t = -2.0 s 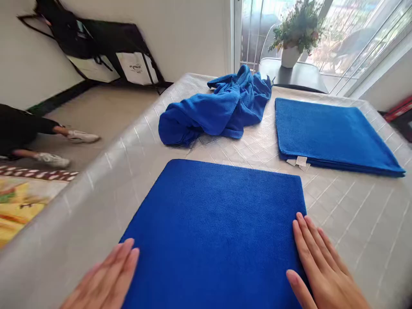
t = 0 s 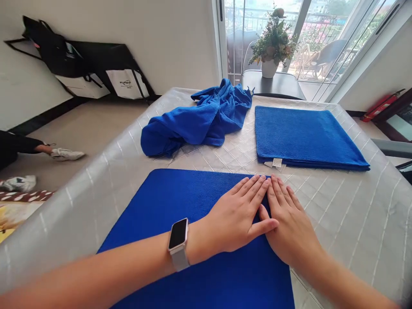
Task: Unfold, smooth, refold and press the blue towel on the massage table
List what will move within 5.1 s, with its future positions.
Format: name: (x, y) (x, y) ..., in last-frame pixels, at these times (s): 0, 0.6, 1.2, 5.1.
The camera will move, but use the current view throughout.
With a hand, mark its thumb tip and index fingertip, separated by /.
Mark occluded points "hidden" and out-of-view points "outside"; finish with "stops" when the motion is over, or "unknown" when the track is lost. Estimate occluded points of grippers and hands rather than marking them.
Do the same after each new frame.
left hand: (277, 226)/(273, 183) (156, 200)/(158, 173) (163, 199)/(160, 171) unknown

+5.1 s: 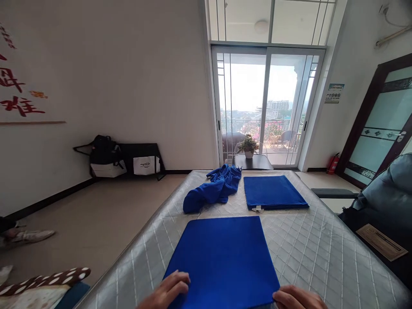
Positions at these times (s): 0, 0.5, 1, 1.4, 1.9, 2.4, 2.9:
blue towel: hidden (229, 257) (277, 286) (279, 193) (274, 184) (273, 189) (272, 189)

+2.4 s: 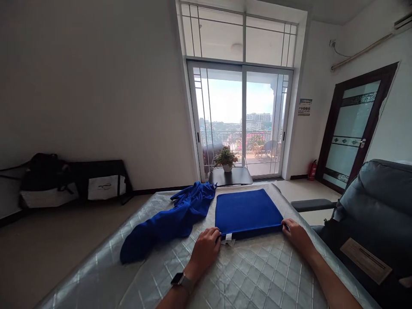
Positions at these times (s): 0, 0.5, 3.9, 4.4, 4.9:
blue towel: (166, 226) (166, 226) outside outside outside
left hand: (218, 237)/(223, 235) (226, 241)/(232, 226) outside unknown
right hand: (284, 225)/(280, 223) (274, 227)/(270, 216) unknown

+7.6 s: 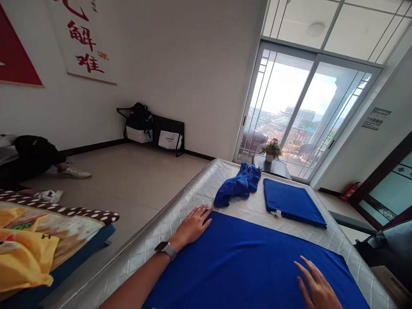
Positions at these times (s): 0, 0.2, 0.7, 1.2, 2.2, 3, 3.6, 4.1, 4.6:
blue towel: (251, 268) (260, 264) (259, 263) (257, 268) (261, 275) (259, 265) (263, 269) (265, 272) (261, 268)

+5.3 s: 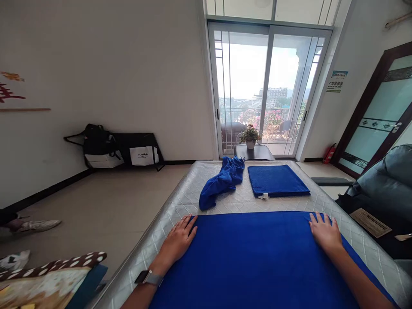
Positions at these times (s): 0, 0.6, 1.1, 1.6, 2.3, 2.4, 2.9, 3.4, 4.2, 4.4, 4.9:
blue towel: (257, 259) (261, 259) (253, 253) (257, 250) (257, 248) (258, 245) (258, 246) (256, 246) (254, 243) (251, 243) (259, 247)
right hand: (310, 222)/(304, 214) (221, 241)/(221, 225) (302, 223)/(300, 212) (313, 222)/(310, 211) (198, 235)/(201, 218) (197, 235)/(201, 219) (205, 233)/(208, 218) (293, 223)/(290, 211) (309, 221)/(308, 209) (309, 216)/(306, 207) (208, 234)/(208, 218)

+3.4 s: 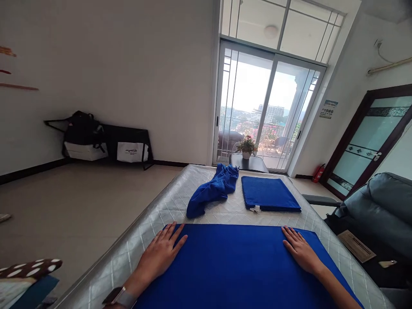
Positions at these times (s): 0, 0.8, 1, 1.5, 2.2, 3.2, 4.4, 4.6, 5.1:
blue towel: (243, 264) (241, 260) (238, 260) (247, 265) (256, 262) (242, 263) (249, 272) (249, 271) (247, 269)
left hand: (182, 240)/(184, 225) (180, 238)/(182, 223) (183, 238)/(183, 223) (182, 239)/(184, 225) (176, 242)/(182, 227) (171, 248)/(179, 233) (175, 242)/(183, 229) (177, 241)/(182, 226) (169, 245)/(181, 235)
right hand: (283, 241)/(282, 228) (299, 240)/(298, 227) (299, 235)/(296, 225) (195, 246)/(197, 227) (192, 247)/(197, 227) (300, 241)/(297, 227) (186, 255)/(192, 232) (195, 253)/(199, 231) (279, 245)/(276, 228)

